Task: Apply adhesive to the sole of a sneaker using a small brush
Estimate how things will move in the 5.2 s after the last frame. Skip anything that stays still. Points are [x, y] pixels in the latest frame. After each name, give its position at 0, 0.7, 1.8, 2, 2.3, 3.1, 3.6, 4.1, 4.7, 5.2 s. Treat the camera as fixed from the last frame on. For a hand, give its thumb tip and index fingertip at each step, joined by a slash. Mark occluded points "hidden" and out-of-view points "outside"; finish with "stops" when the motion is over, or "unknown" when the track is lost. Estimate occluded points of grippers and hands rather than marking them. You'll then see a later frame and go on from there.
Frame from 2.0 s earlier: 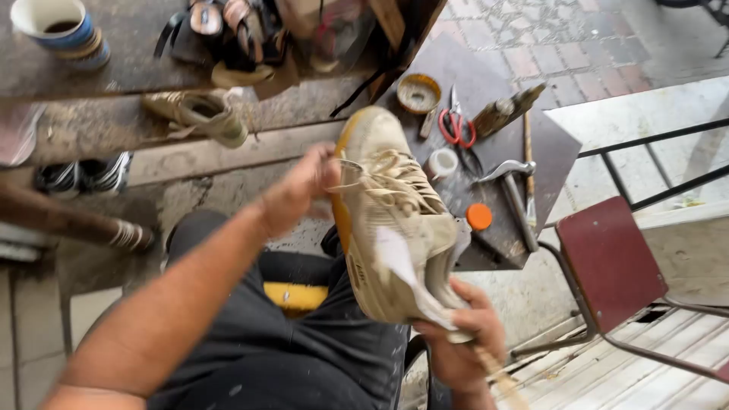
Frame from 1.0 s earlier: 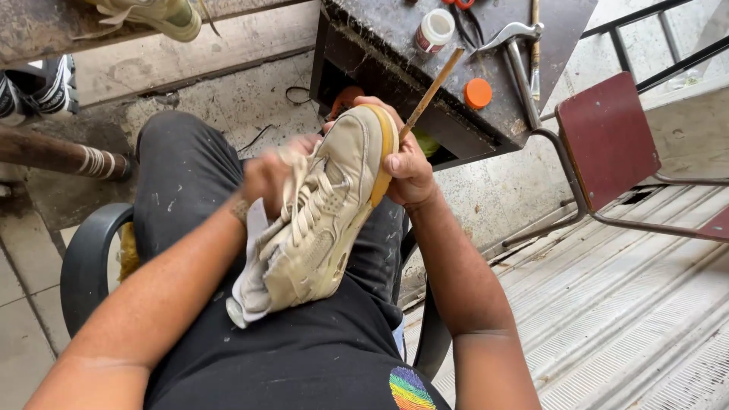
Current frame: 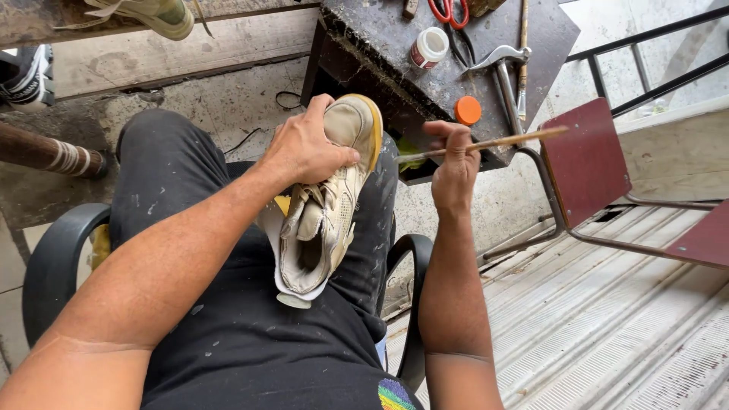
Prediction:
beige sneaker with yellow sole: [328, 199] [327, 211] [359, 189] stops
small wooden-handled brush: [481, 145] [503, 59] [487, 51] [512, 87] [472, 148] [411, 171] [412, 173] [419, 180] [426, 173] [434, 168]
left hand: [352, 159]/[331, 107] [358, 167]/[334, 116] [379, 130]/[351, 88] [376, 135]/[352, 93] [376, 134]/[354, 94] [375, 131]/[354, 95] [377, 135]/[355, 95] stops
right hand: [464, 128]/[427, 126] [465, 58]/[459, 53] [466, 41]/[470, 46] [499, 66]/[504, 77] [429, 134]/[439, 133] [397, 134]/[390, 140] [398, 137]/[391, 142] [404, 140]/[398, 147] stops

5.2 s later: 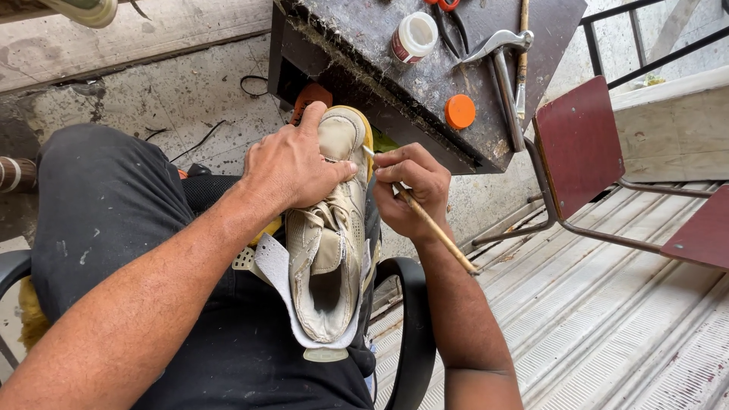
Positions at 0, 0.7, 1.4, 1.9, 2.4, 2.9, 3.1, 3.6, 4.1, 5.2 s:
beige sneaker with yellow sole: [326, 227] [332, 229] [333, 228] [334, 228] [314, 254] [317, 262] [321, 269] [321, 276] [321, 282] [303, 264]
small wooden-handled brush: [418, 208] [394, 221] [385, 213] [387, 211] [470, 198] [413, 177] [410, 199] [410, 202] [391, 184] [516, 75]
left hand: [350, 165]/[323, 112] [357, 165]/[325, 112] [356, 163]/[324, 115] [357, 164]/[324, 114] [351, 192]/[327, 134] [356, 192]/[347, 139] [360, 197]/[355, 136] [361, 216]/[350, 162] [369, 226]/[363, 170] [332, 211]/[306, 151]
right hand: [380, 170]/[377, 179] [379, 170]/[369, 181] [370, 168]/[366, 171] [371, 166]/[364, 174] [432, 184]/[423, 185] [380, 173]/[356, 184] [380, 180]/[359, 186] [377, 192]/[370, 211] [367, 198]/[391, 212] [474, 65]/[466, 57]

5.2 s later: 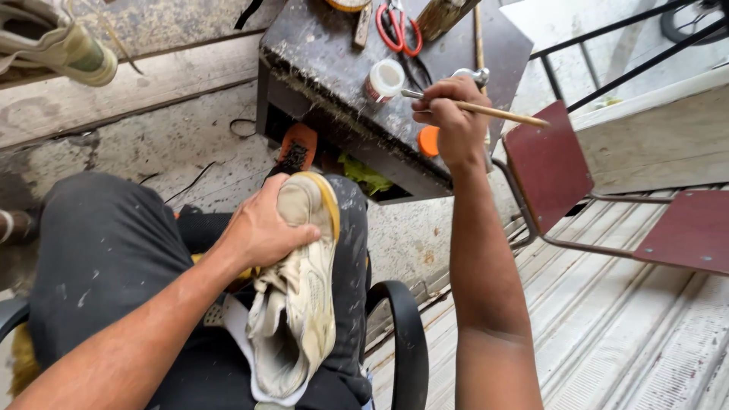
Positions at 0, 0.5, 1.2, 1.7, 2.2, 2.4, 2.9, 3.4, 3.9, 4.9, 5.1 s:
beige sneaker with yellow sole: [294, 287] [299, 274] [304, 283] [308, 288] [309, 288] [305, 288] [299, 286] stops
small wooden-handled brush: [469, 107] [435, 64] [475, 193] [392, 273] [369, 287] [378, 288] [399, 254] [404, 239] [413, 238] [452, 74] [453, 90]
left hand: [318, 235]/[292, 183] [317, 238]/[290, 181] [325, 226]/[295, 173] [317, 229]/[295, 174] [314, 230]/[300, 176] [311, 230]/[296, 175] [311, 231]/[291, 176] [314, 232]/[295, 174] [322, 231]/[294, 175] [311, 250]/[288, 173] [313, 255]/[290, 177]
right hand: [434, 101]/[426, 95] [404, 72]/[401, 63] [473, 174]/[463, 175] [357, 244]/[346, 257] [346, 247]/[339, 260] [341, 253]/[339, 267] [350, 231]/[353, 242] [355, 219]/[358, 227] [365, 244]/[368, 252] [421, 73]/[430, 69] [433, 71]/[438, 85]

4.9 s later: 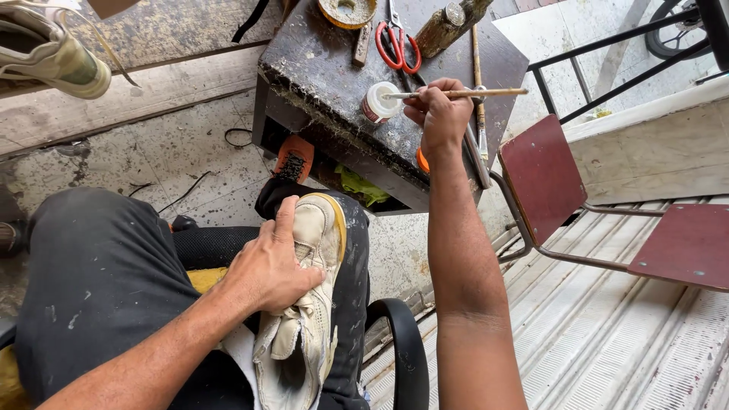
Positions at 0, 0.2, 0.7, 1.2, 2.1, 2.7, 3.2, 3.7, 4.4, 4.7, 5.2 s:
small wooden-handled brush: [454, 93] [455, 109] [426, 264] [416, 256] [365, 319] [377, 312] [366, 300] [399, 281] [411, 282] [415, 276] [398, 253]
right hand: [424, 92]/[432, 88] [435, 91]/[440, 104] [365, 265]/[374, 264] [354, 248]/[360, 254] [342, 278]/[341, 284] [346, 267]/[343, 278] [341, 249]/[344, 258] [349, 250]/[354, 262] [347, 274]/[358, 286] [350, 263]/[359, 276] [347, 264]/[355, 267]

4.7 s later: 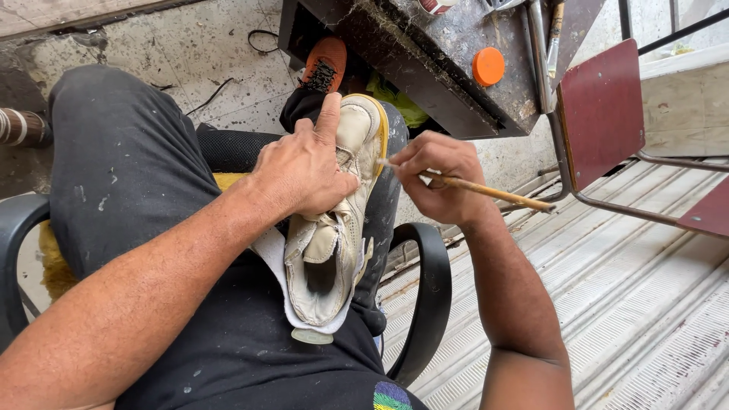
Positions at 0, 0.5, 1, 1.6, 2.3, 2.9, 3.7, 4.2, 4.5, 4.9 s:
beige sneaker with yellow sole: [333, 213] [336, 216] [320, 204] [311, 214] [311, 148] [342, 152] [337, 156] stops
small wooden-handled brush: [465, 184] [446, 161] [523, 199] [566, 21] outside [485, 170] [463, 174] [471, 171] [466, 174] [480, 166]
left hand: [340, 176]/[333, 89] [348, 179]/[336, 91] [353, 200]/[306, 97] [336, 194]/[297, 107] [338, 132]/[314, 19] [347, 128]/[363, 36] [343, 131]/[362, 46] [356, 147]/[358, 46] [358, 149]/[360, 47] [361, 150]/[359, 47]
right hand: [393, 165]/[401, 180] [386, 169]/[395, 172] [453, 167]/[472, 175] [515, 15]/[513, 3] outside [416, 159]/[427, 161] [394, 162]/[405, 174] [406, 149]/[418, 162] [400, 151]/[411, 164] [411, 142]/[421, 156]

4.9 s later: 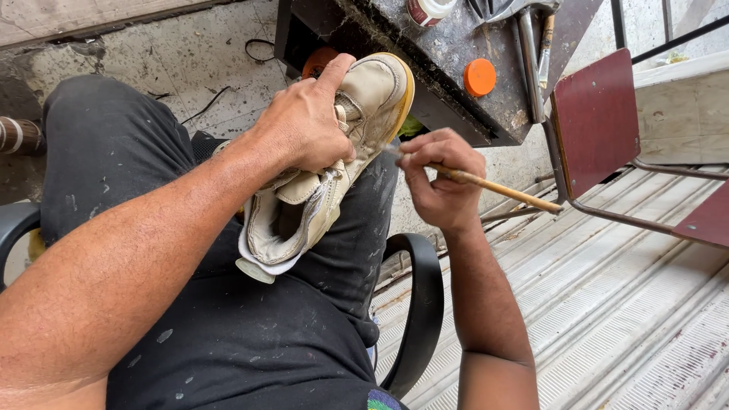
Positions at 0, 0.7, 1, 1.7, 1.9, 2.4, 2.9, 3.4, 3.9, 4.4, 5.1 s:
beige sneaker with yellow sole: [325, 164] [330, 170] [330, 170] [330, 173] [331, 174] [328, 179] [325, 175] [321, 197] [273, 296] [279, 328] [294, 366]
small wooden-handled brush: [469, 178] [465, 172] [456, 180] [424, 211] [444, 195] [468, 177] [460, 159] [479, 154] [367, 214] [370, 236] [454, 229]
left hand: [352, 161]/[350, 61] [334, 145]/[348, 55] [336, 143]/[351, 59] [336, 145]/[352, 63] [338, 148]/[351, 62] [344, 148]/[347, 70] [326, 144]/[339, 79] [362, 183]/[330, 59] [287, 257]/[283, 119] [276, 277]/[290, 137] [365, 299]/[368, 220]
right hand: [402, 154]/[411, 168] [397, 156]/[403, 169] [385, 170]/[396, 180] [365, 198]/[370, 208] [384, 179]/[387, 192] [409, 146]/[417, 156] [409, 121]/[416, 129] [442, 169]/[431, 144] [346, 229]/[314, 218] [341, 239]/[306, 206] [389, 246]/[373, 252]

